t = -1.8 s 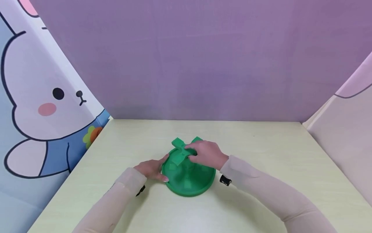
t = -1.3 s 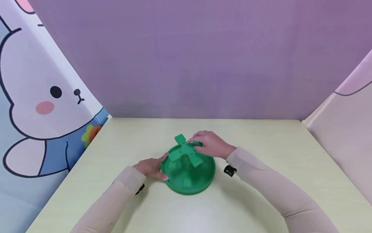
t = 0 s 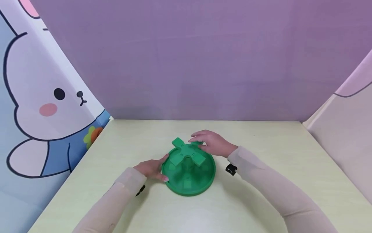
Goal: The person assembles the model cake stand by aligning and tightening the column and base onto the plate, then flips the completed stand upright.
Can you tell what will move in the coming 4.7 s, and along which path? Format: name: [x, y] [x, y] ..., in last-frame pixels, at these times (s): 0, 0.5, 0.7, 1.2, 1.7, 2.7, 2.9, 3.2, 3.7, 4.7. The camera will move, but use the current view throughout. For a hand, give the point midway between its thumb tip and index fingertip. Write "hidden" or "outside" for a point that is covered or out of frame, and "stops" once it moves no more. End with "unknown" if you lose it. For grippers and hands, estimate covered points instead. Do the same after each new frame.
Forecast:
right hand: [192, 145] [191, 151] [191, 152] [189, 155] [191, 150] [190, 154] [190, 154] [191, 155] [195, 151] [194, 154]

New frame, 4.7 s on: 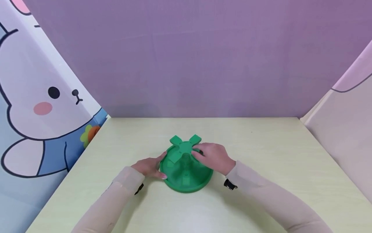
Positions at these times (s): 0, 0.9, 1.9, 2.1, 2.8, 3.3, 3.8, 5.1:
green round cake stand plate: [186, 170] [186, 170] [187, 169] [187, 169] [187, 169] [187, 169] [189, 166] [197, 150]
green cross-shaped stand base: [185, 148] [185, 148] [186, 147] [186, 147] [186, 147] [186, 147] [187, 139] [197, 123]
left hand: [165, 165] [164, 166] [164, 152] [163, 153] [166, 159] [164, 159] [165, 158] [169, 141]
right hand: [191, 151] [188, 146] [208, 144] [209, 150] [207, 160] [207, 158] [212, 157] [223, 145]

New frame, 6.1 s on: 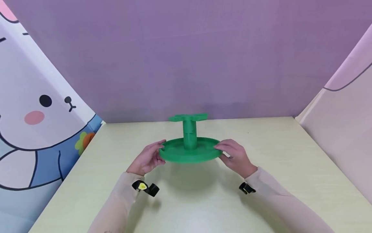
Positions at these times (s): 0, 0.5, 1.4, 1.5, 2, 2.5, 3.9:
green round cake stand plate: [191, 151] [195, 144] [195, 139] [195, 140] [194, 141] [194, 141] [194, 147]
right hand: [215, 150] [218, 143] [222, 136] [221, 137] [219, 139] [219, 141] [218, 146]

